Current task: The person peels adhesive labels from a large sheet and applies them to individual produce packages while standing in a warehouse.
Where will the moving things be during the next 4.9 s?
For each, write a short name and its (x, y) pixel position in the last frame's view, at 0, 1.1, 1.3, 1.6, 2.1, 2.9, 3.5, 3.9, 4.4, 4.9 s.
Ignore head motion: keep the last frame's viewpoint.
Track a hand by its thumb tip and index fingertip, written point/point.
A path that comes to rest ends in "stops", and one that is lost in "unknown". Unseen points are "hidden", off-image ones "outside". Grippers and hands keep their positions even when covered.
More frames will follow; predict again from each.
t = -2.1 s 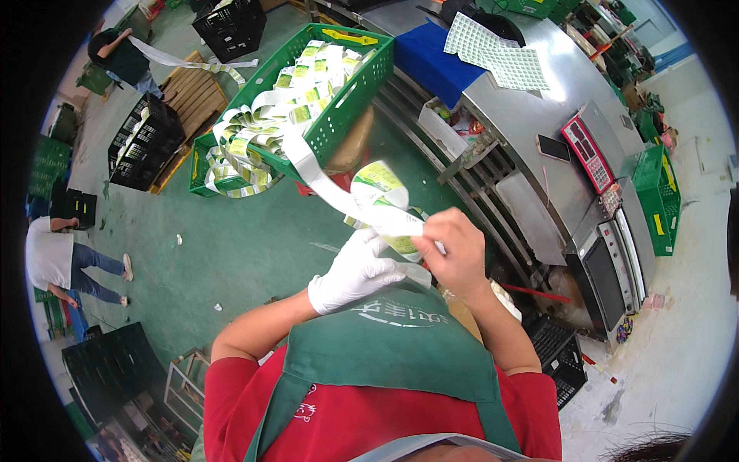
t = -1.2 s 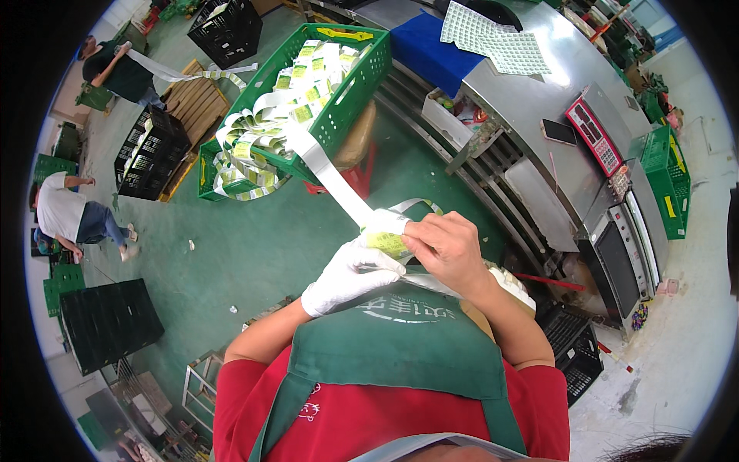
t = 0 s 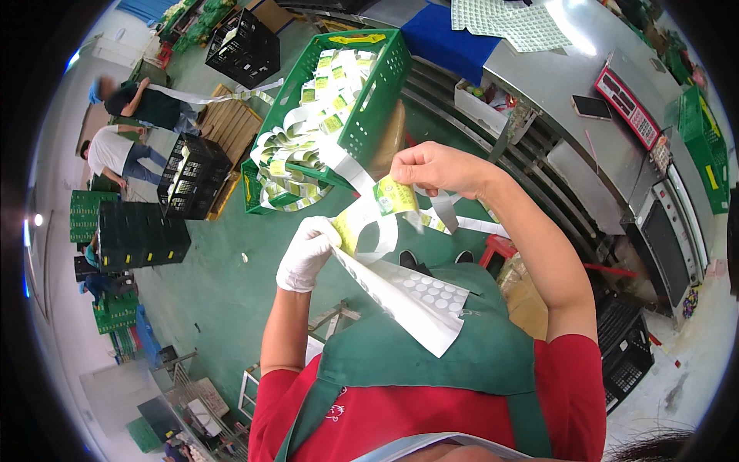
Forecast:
long strip of green and white labels: (372, 208) (392, 199) (402, 189) (382, 207) (401, 218) (413, 201) (412, 215) (383, 200) (393, 198) (338, 193)
sheet of small round green stickers: (410, 298) (420, 288) (422, 286) (418, 246) (438, 255) (463, 254) (443, 248) (427, 241) (433, 238) (445, 242)
left hand: (327, 240)/(333, 243) (362, 244)/(369, 241) (368, 241)/(374, 241) (389, 225)/(392, 224) (411, 243)/(413, 238) (436, 247)/(438, 244) (437, 252)/(436, 243) (394, 215)/(401, 211) (396, 210)/(399, 207) (405, 209)/(406, 207)
right hand: (389, 176)/(402, 190) (424, 123)/(436, 128) (445, 96)/(456, 101) (438, 145)/(443, 177) (426, 199)/(434, 231) (435, 172)/(430, 173) (432, 207)/(431, 190) (461, 218)/(466, 204) (472, 219)/(472, 206) outside

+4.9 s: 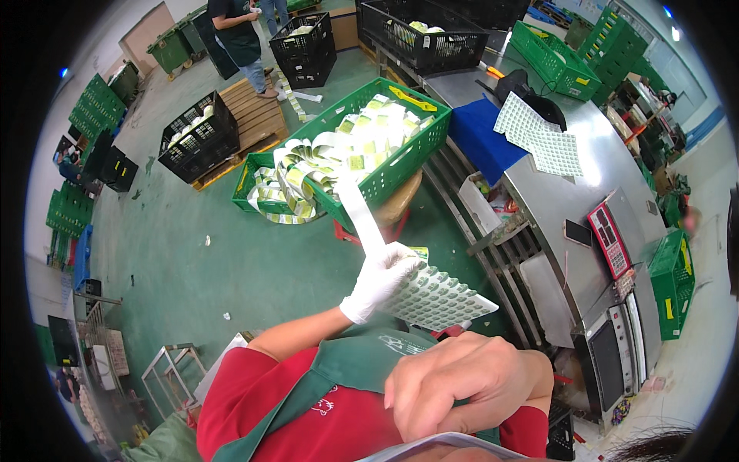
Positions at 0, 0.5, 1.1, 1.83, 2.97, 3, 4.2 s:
long strip of green and white labels: (365, 225) (361, 226) (383, 234) (378, 210) hidden hidden (453, 248)
sheet of small round green stickers: (436, 299) (423, 295) (412, 278) (427, 289) (478, 295) (479, 297) (474, 304)
left hand: (415, 262)/(415, 261) (400, 258)/(402, 258) (389, 245)/(389, 247) (422, 233)/(420, 238) (498, 242)/(490, 247) (500, 246)/(493, 250) (455, 263)/(457, 257)
right hand: (429, 449)/(415, 439) (470, 456)/(376, 459) (455, 272)/(456, 262) (468, 282)/(470, 283) (619, 342)/(613, 341) (613, 338)/(607, 337) (676, 354)/(670, 356)

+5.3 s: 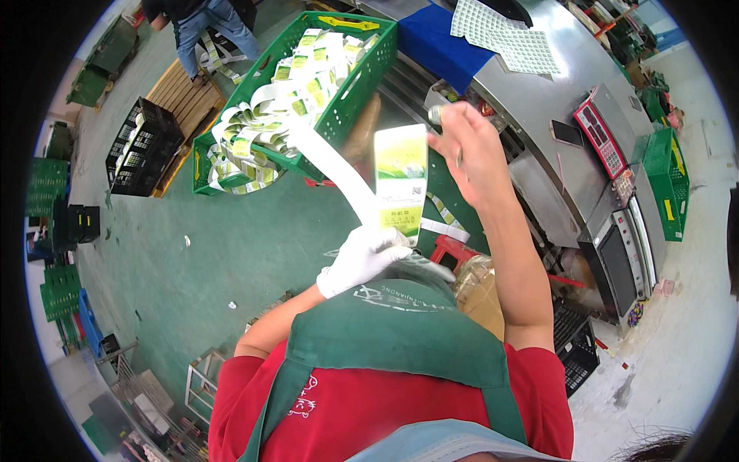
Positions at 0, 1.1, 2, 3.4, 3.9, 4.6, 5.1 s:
long strip of green and white labels: (395, 199) (402, 202) (405, 201) (373, 199) (393, 199) (395, 205) (436, 192)
sheet of small round green stickers: (420, 266) (433, 267) (441, 265) (408, 247) (427, 261) (436, 251) (443, 276)
left hand: (405, 251)/(403, 247) (412, 250)/(410, 248) (421, 250)/(418, 248) (396, 217)/(399, 215) (407, 249)/(406, 248) (410, 248)/(409, 237) (425, 255)/(423, 251)
right hand: (442, 112)/(441, 123) (435, 157)/(428, 158) (438, 162)/(434, 152) (427, 206)/(433, 207) (433, 160)/(435, 166) (409, 209)/(405, 209) (465, 142)/(456, 147)

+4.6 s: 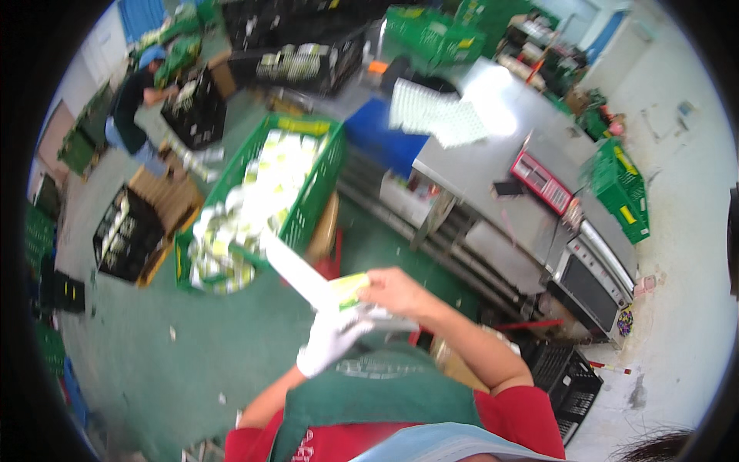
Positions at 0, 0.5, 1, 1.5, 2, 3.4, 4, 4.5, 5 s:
long strip of green and white labels: (344, 291) (375, 274) (380, 270) (380, 267) (373, 276) (348, 292) (329, 303) (331, 297) (337, 287)
sheet of small round green stickers: (388, 323) (400, 344) (402, 341) (413, 333) (413, 333) (397, 320) (378, 332) stops
left hand: (365, 325)/(362, 316) (380, 329)/(378, 326) (384, 326)/(384, 323) (386, 321)/(387, 318) (387, 324)/(388, 320) (375, 318)/(374, 315) (366, 309)/(363, 307) (368, 306)/(364, 301) (369, 305)/(365, 299)
right hand: (355, 292)/(353, 293) (387, 227)/(382, 233) (393, 227)/(387, 231) (391, 230)/(384, 233) (387, 225)/(382, 234) (372, 293)/(366, 268) (367, 304)/(369, 300) (368, 305)/(369, 300) (369, 291)/(375, 287)

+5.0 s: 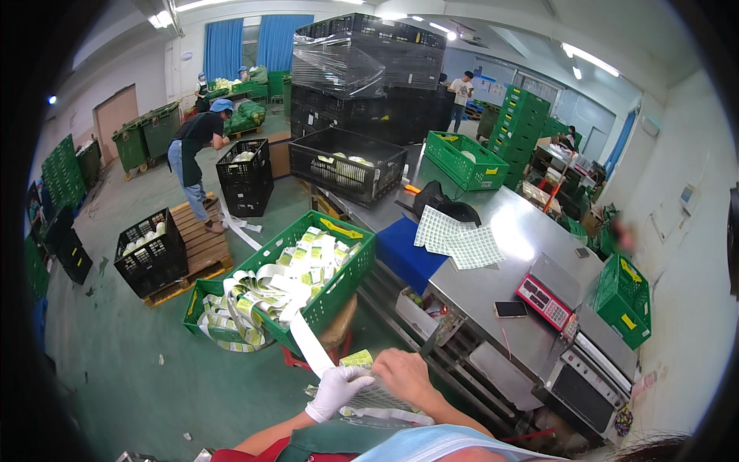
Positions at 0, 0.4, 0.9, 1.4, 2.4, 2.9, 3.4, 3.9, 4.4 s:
long strip of green and white labels: (349, 360) (353, 353) (369, 355) (362, 361) (345, 370) (317, 343) (319, 342) (310, 340) (311, 334)
sheet of small round green stickers: (375, 402) (386, 393) (394, 417) (392, 408) (385, 390) (369, 388) (370, 379) (369, 376) (371, 383)
left hand: (372, 381)/(369, 376) (369, 374)/(369, 369) (379, 401)/(378, 399) (373, 399)/(374, 395) (359, 387)/(361, 381) (326, 351)/(330, 358) (325, 353)/(327, 355) (329, 356)/(332, 354) (329, 350)/(331, 350)
right hand: (375, 367)/(380, 366) (379, 357)/(390, 330) (377, 328)/(395, 291) (389, 321)/(400, 304) (394, 355)/(399, 342) (412, 377)/(418, 363) (419, 363)/(425, 348) (414, 367)/(416, 364) (414, 354)/(417, 359)

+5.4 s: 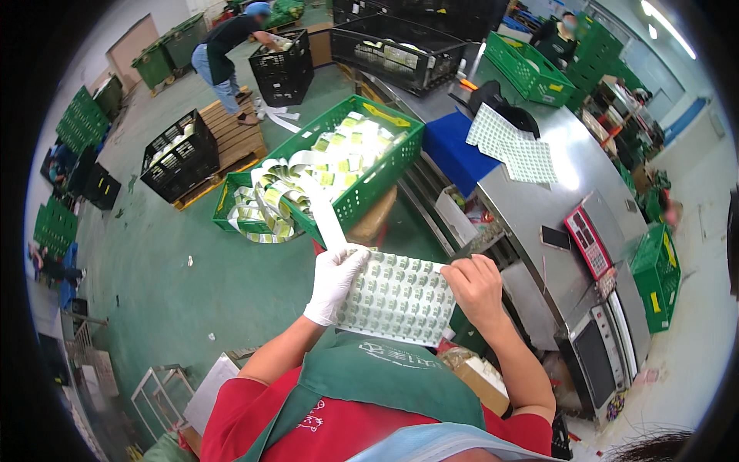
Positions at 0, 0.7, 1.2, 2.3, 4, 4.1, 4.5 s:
long strip of green and white labels: (331, 231) (403, 272) (383, 279) (418, 274) (394, 282) stops
sheet of small round green stickers: (395, 298) (424, 327) (413, 316) (420, 339) (415, 326) (415, 326) (419, 321)
left hand: (365, 254)/(368, 254) (409, 313)/(413, 306) (399, 307)/(398, 301) (412, 327)/(414, 321) (405, 315)/(404, 307) stops
right hand: (450, 274)/(449, 272) (416, 234)/(414, 241) (417, 266)/(418, 273) (450, 237)/(444, 241) (427, 267)/(429, 251) (422, 274)/(426, 256) (413, 280)/(416, 259)

